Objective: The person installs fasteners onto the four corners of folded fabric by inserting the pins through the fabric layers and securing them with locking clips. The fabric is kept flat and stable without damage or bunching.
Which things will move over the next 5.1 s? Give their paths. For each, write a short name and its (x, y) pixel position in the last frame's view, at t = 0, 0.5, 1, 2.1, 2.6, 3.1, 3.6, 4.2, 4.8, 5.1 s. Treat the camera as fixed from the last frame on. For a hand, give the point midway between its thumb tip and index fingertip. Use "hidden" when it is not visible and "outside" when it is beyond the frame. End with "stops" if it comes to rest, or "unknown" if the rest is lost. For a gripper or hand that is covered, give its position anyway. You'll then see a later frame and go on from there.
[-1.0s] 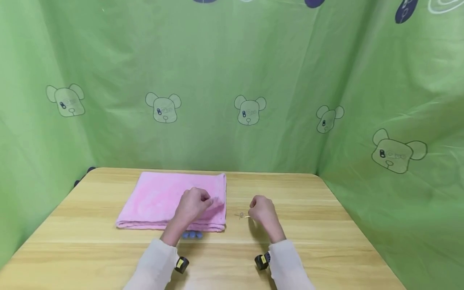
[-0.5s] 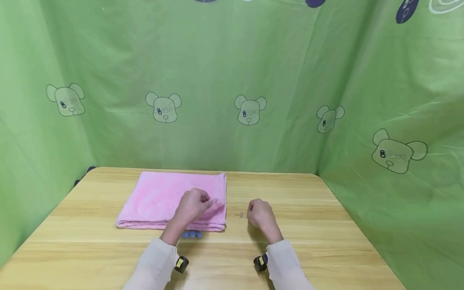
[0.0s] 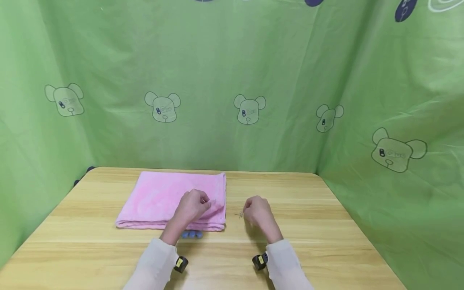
blue locking clip: hidden hidden hidden hidden hidden hidden (176, 235) (176, 235) (174, 236) (184, 224)
small fastener pin: (244, 211) (227, 206) (218, 211) hidden hidden (214, 212) stops
left hand: (222, 204) (222, 205) (223, 206) (224, 209) (225, 212) (223, 214) (217, 213) unknown
right hand: (258, 212) (239, 205) (229, 213) (229, 215) (226, 212) (227, 215) stops

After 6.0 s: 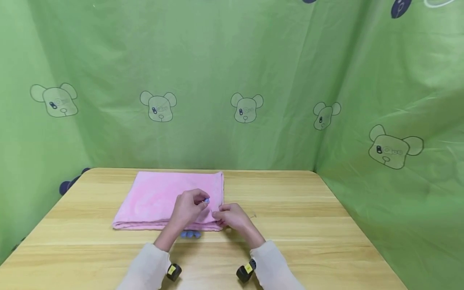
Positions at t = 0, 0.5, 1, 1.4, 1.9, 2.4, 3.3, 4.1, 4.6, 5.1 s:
blue locking clip: (207, 201) (210, 207) (209, 207) (212, 208) (212, 207) (212, 207) (212, 209) hidden hidden hidden
left hand: (219, 200) (222, 205) (223, 206) (224, 207) (223, 208) (224, 210) (221, 215) (203, 196) (193, 200) (202, 194)

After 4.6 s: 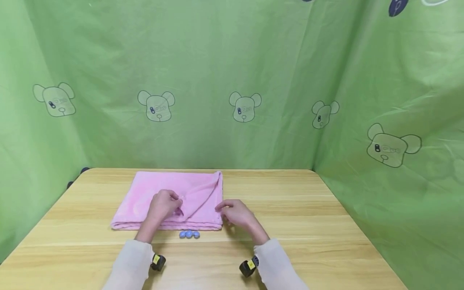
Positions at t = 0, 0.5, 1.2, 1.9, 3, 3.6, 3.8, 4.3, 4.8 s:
small fastener pin: hidden hidden hidden hidden hidden hidden (251, 216) (247, 215) (243, 209)
left hand: (192, 201) (201, 194) (219, 220) (216, 212) stops
right hand: (230, 210) (228, 210) (228, 209) (226, 212) (229, 205) (262, 203) (261, 209) (263, 214) (257, 211)

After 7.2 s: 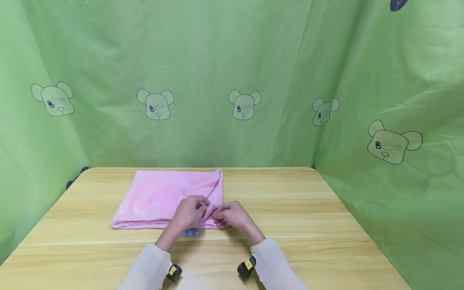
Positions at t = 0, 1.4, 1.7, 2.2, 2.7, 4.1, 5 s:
blue locking clip: (183, 234) (183, 234) (183, 234) (183, 234) (183, 234) (194, 204) (210, 205)
left hand: (219, 205) (224, 213) (222, 214) (219, 215) (201, 222) (210, 209) (223, 205)

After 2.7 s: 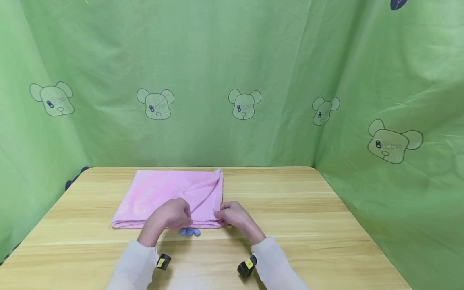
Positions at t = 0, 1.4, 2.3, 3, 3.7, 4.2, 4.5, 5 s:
blue locking clip: (183, 232) (194, 204) (210, 205) stops
left hand: (201, 222) (210, 209) (224, 205) (223, 203) (224, 204) (225, 206) stops

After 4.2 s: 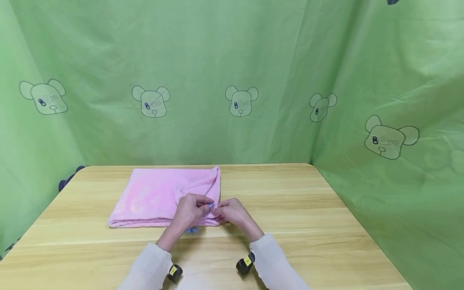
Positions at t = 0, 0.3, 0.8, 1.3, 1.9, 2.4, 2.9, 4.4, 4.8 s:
left hand: (223, 204) (223, 204) (223, 206) (223, 208) (221, 215) (216, 204) (193, 191) (219, 218) (217, 215)
right hand: (224, 212) (225, 209) (223, 208) (223, 210) (223, 209) (224, 205) (224, 208) (226, 222) (225, 215)

